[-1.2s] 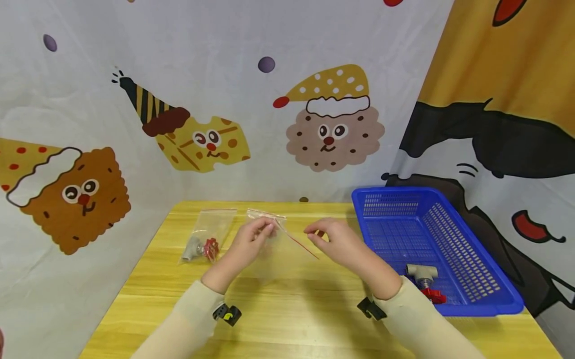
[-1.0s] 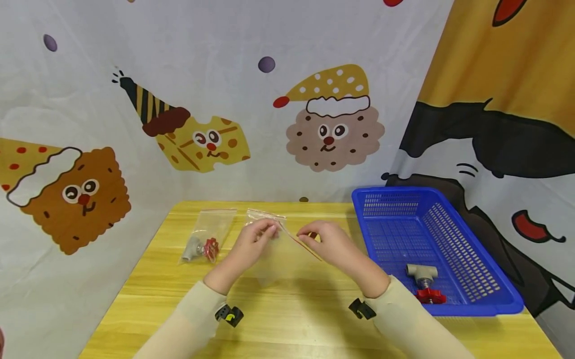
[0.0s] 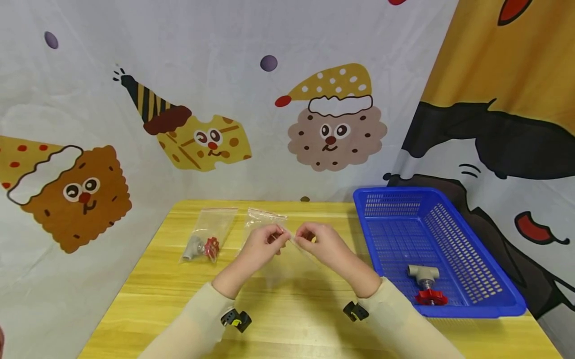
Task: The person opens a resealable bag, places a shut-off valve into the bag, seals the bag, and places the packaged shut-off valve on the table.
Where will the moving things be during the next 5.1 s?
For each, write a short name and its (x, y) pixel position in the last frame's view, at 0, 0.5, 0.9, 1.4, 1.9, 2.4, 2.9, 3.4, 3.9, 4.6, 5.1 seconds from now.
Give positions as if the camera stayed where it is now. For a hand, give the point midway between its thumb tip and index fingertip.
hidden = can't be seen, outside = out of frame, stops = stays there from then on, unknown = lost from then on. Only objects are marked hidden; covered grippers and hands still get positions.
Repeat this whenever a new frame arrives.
clear zip bag with red seal: (286, 257) (286, 258) (286, 265) (288, 262) (289, 264) (284, 277) (285, 257) (281, 250) (273, 254) (275, 259) (278, 257)
left hand: (291, 238) (287, 242) (282, 243) (290, 233) (289, 240) (286, 224) (277, 214) (285, 220) (286, 223) stops
right hand: (295, 241) (297, 240) (310, 235) (301, 236) (312, 234) (298, 239) (297, 248) (294, 249) (295, 256) (293, 249) (298, 261)

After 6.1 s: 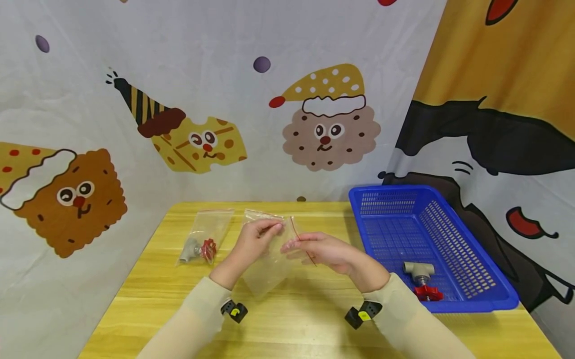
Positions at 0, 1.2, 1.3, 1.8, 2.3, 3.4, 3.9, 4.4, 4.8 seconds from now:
grey shut-off valve with red handwheel: (422, 280) (422, 280) (422, 280) (422, 280) (422, 280) (419, 280) (418, 275) (421, 266) (425, 250)
right hand: (289, 246) (348, 219) (371, 219) (422, 241) (434, 259) (422, 277) (418, 275) (423, 260) (428, 243)

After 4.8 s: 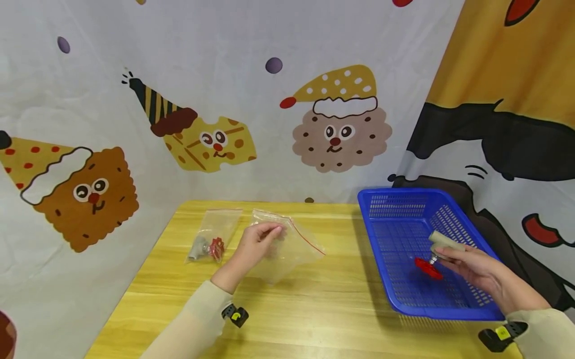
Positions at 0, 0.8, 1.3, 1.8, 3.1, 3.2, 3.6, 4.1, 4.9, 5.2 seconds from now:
clear zip bag with red seal: (286, 250) (286, 250) (286, 251) (289, 252) (288, 256) (289, 256) (287, 262) (287, 256) (280, 256) (276, 250)
grey shut-off valve with red handwheel: (438, 255) (386, 231) (363, 231) (344, 232) (316, 232) (315, 232) (311, 241) (306, 241) (293, 258) (287, 253)
left hand: (285, 229) (286, 228) (286, 229) (288, 229) (288, 227) (288, 227) (291, 228) (294, 230) (301, 231) (300, 231)
right hand: (439, 248) (399, 224) (372, 220) (353, 220) (323, 234) (323, 234) (320, 229) (315, 233) (300, 245) (298, 246)

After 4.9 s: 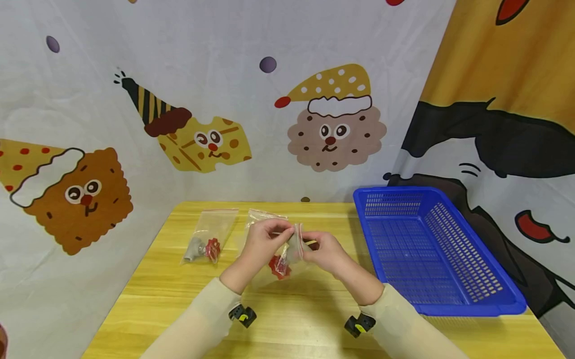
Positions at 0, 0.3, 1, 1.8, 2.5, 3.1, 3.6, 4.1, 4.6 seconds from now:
clear zip bag with red seal: (276, 256) (271, 250) (280, 249) (295, 253) (301, 255) (294, 264) (293, 262) (292, 258) (290, 256)
grey shut-off valve with red handwheel: (287, 258) (282, 253) (283, 249) (302, 259) (307, 258) (294, 271) (293, 269) (292, 265) (289, 264)
left hand: (296, 230) (296, 231) (282, 222) (279, 222) (282, 228) (296, 239) (296, 239) (294, 234) (289, 233)
right hand: (296, 244) (294, 245) (295, 244) (323, 236) (329, 235) (299, 241) (295, 240) (296, 236) (304, 240)

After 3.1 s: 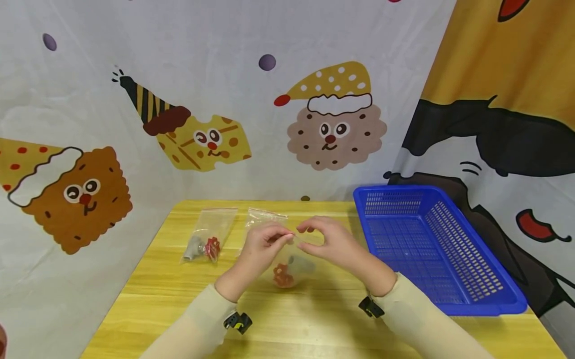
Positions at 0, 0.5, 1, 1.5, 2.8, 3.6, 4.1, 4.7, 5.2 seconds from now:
clear zip bag with red seal: (293, 263) (292, 262) (291, 258) (289, 256) (289, 250) (300, 253) (301, 255) (305, 256) (308, 256)
grey shut-off valve with red handwheel: (293, 270) (292, 269) (291, 265) (288, 264) (286, 259) (302, 256) (302, 262) (307, 263) (307, 259)
left hand: (296, 238) (295, 239) (293, 233) (289, 232) (275, 224) (280, 228) (277, 227) (283, 231) (289, 234)
right hand: (299, 240) (295, 240) (296, 236) (304, 240) (326, 242) (335, 234) (334, 238) (336, 237) (341, 239)

